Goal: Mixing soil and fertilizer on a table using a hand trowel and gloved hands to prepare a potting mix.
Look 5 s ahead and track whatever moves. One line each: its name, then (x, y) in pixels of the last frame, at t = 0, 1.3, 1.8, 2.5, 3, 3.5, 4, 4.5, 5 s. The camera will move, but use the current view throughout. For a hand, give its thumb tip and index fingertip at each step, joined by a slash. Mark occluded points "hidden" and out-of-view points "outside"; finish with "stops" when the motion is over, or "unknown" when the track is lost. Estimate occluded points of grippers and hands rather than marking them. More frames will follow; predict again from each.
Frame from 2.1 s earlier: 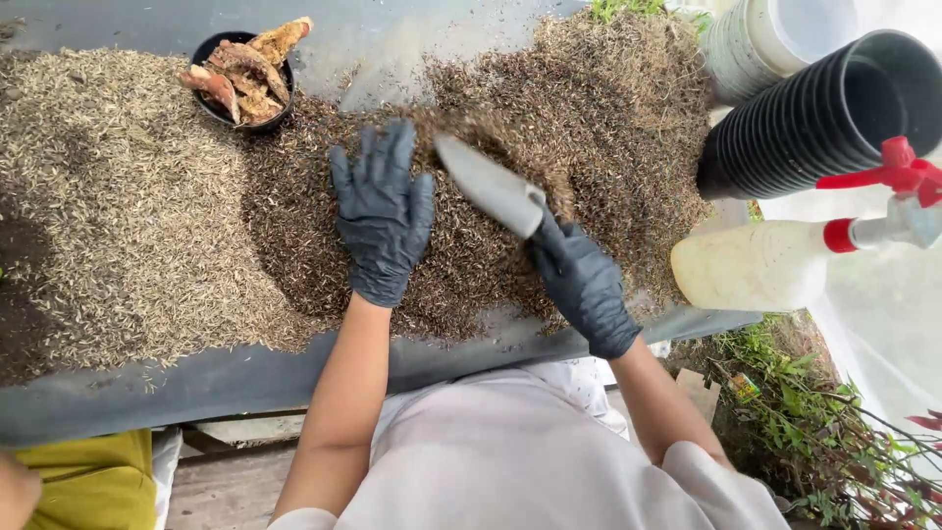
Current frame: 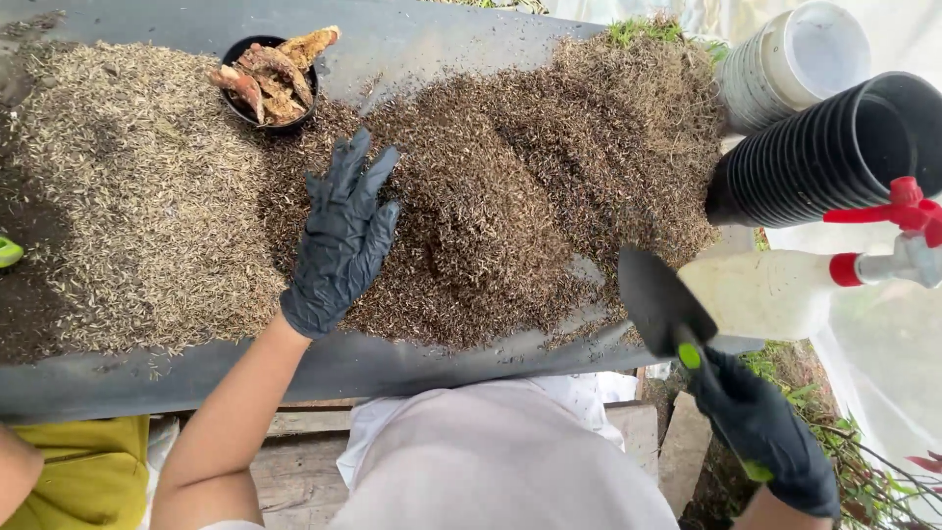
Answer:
gray hand trowel with green and black handle: (677, 327) (540, 221) (559, 180) (502, 144) (472, 126) (652, 323) (548, 273) (559, 160) (631, 344)
left hand: (395, 202)/(395, 151) (379, 191)/(398, 136) (439, 191)/(419, 132) (407, 184)/(361, 127) (402, 187)/(377, 136) (408, 105)/(432, 91) (546, 165)/(542, 138) (441, 149)/(479, 123) (429, 198)/(429, 151)
right hand: (704, 358)/(676, 338) (550, 298)/(562, 262) (566, 255)/(579, 209) (553, 166)/(535, 143) (508, 155)/(498, 136) (708, 373)/(672, 344) (549, 259)/(538, 265) (590, 236)/(603, 180) (671, 373)/(662, 357)

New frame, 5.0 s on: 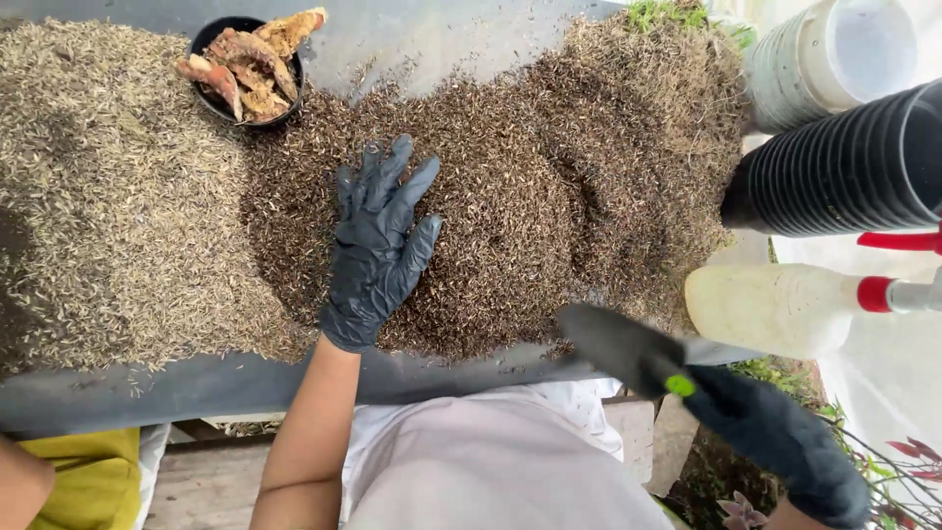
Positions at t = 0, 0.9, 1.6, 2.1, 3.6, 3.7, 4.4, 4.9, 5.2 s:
gray hand trowel with green and black handle: (640, 359) (513, 306) (563, 190) (602, 339) (499, 113) (513, 83) (595, 30) (562, 30) (575, 2)
left hand: (434, 213)/(434, 159) (368, 270)/(373, 206) (489, 315)/(464, 243) (453, 194)/(435, 120) (424, 243)/(374, 193) (423, 243)/(371, 193) (417, 247)/(383, 190) (419, 254)/(383, 193) (414, 256)/(381, 193)
right hand: (681, 394)/(672, 374) (534, 339)/(528, 309) (593, 281)/(601, 234) (636, 394)/(612, 366) (547, 124)/(550, 122) (550, 99)/(577, 114) (594, 74)/(618, 67) (591, 91)/(600, 83) (577, 80)/(590, 74)

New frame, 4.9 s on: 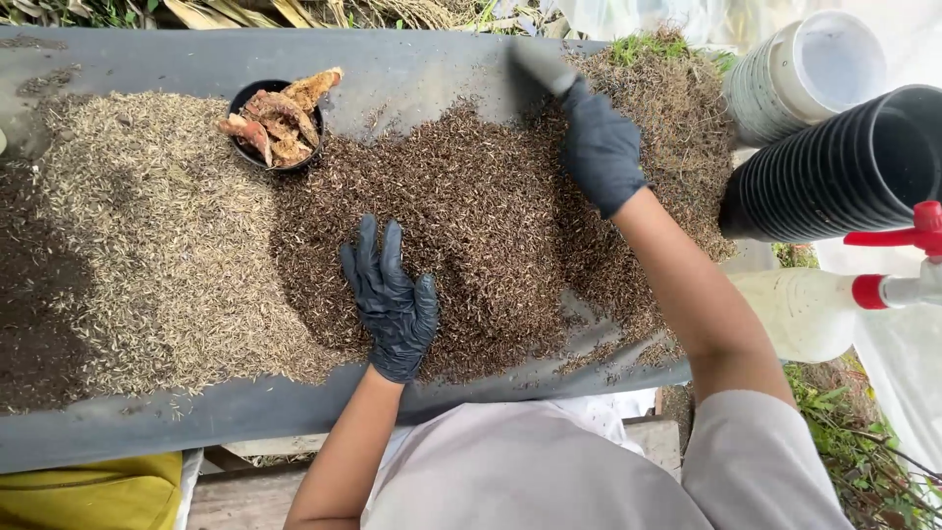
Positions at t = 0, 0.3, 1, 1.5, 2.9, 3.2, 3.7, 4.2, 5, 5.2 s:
gray hand trowel with green and black handle: (548, 71) (558, 46) (688, 249) (559, 323) (632, 311) (530, 378) (505, 274) (456, 261) (624, 228) (624, 194)
left hand: (428, 276)/(394, 223) (424, 278)/(392, 223) (424, 244)/(403, 198) (499, 214)/(486, 172) (494, 302)/(535, 264) (439, 301)/(429, 237) (355, 313)/(346, 253) (406, 244)/(393, 198) stops
right hand: (579, 121)/(587, 113) (566, 112)/(578, 106) (715, 327)/(712, 290) (587, 342)/(564, 337) (633, 349)/(618, 335) (562, 379)/(550, 353) (568, 295)/(547, 261) (491, 318)/(508, 308) (623, 280)/(654, 247) (593, 272)/(622, 243)

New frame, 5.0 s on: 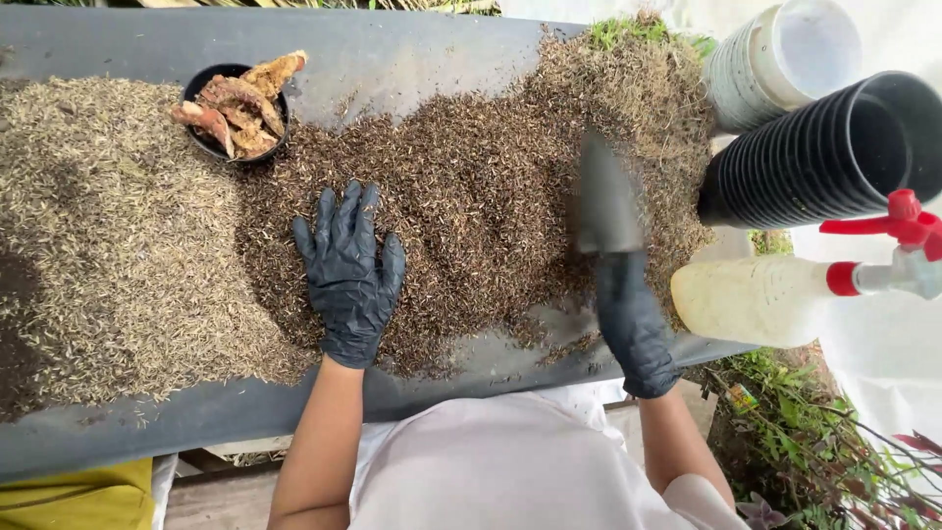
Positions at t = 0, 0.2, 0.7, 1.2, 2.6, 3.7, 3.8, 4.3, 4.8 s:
gray hand trowel with green and black handle: (608, 213) (608, 178) (509, 185) (512, 31) (508, 132) (575, 217) (527, 221) (461, 254) (563, 226)
left hand: (391, 238)/(375, 186) (392, 236)/(376, 185) (388, 239)/(363, 185) (395, 229)/(371, 187) (363, 230)/(330, 200) (495, 215)/(483, 171) (458, 228)/(442, 179) (390, 272)/(366, 201) (394, 246)/(372, 192)
right hand: (607, 266)/(638, 232) (577, 259)/(607, 228) (556, 263)/(544, 223) (515, 47)/(553, 48) (532, 198)/(552, 174) (562, 288)/(589, 260) (522, 296)/(545, 256) (514, 323)/(503, 279) (578, 300)/(593, 260)

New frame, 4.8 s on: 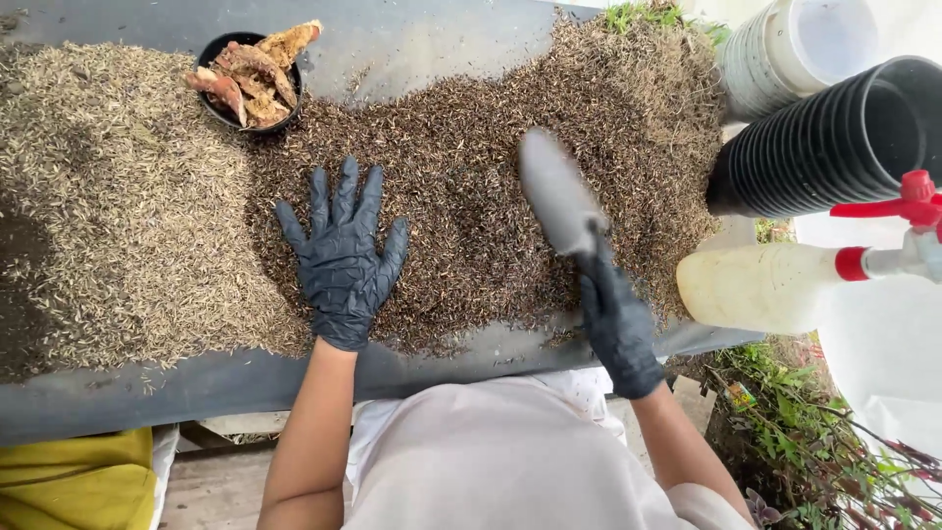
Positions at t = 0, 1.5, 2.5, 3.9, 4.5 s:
gray hand trowel with green and black handle: (568, 208) (503, 242) (594, 218) (535, 78) (435, 60)
left hand: (399, 222)/(379, 166) (487, 284)/(474, 221) (424, 249)/(408, 193) (423, 247)/(413, 195) (429, 248)/(384, 199)
right hand: (581, 283)/(597, 243) (536, 304)/(539, 289) (601, 290)/(593, 284) (567, 139)/(581, 129) (479, 73)/(500, 76)

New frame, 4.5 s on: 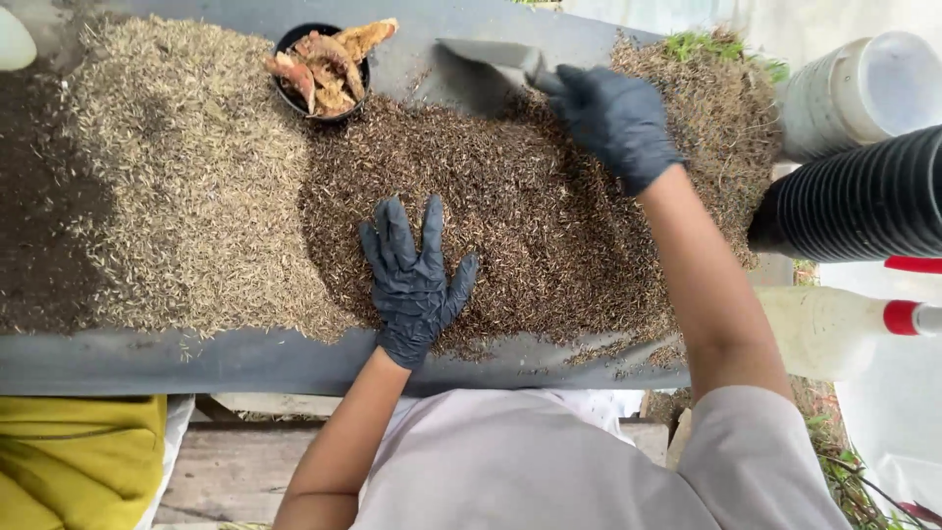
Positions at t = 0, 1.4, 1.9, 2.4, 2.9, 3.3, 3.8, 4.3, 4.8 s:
gray hand trowel with green and black handle: (499, 69) (646, 213) (649, 297) (506, 341) (484, 324) (578, 345) (582, 352) (606, 210) (471, 249)
left hand: (471, 252)/(435, 199) (512, 225)/(496, 164) (470, 247)/(468, 194) (362, 266)/(310, 215) (351, 271)/(299, 225) (374, 271)/(360, 223) (478, 222)/(479, 171) (480, 259)/(475, 202) (409, 237)/(399, 181)
right hand: (542, 86)/(560, 91) (611, 290)/(626, 248) (646, 365)/(670, 341) (594, 340)/(581, 312) (545, 320)/(537, 300) (632, 349)/(616, 329) (642, 338)/(620, 321) (605, 292)/(617, 253) (502, 326)/(508, 298)

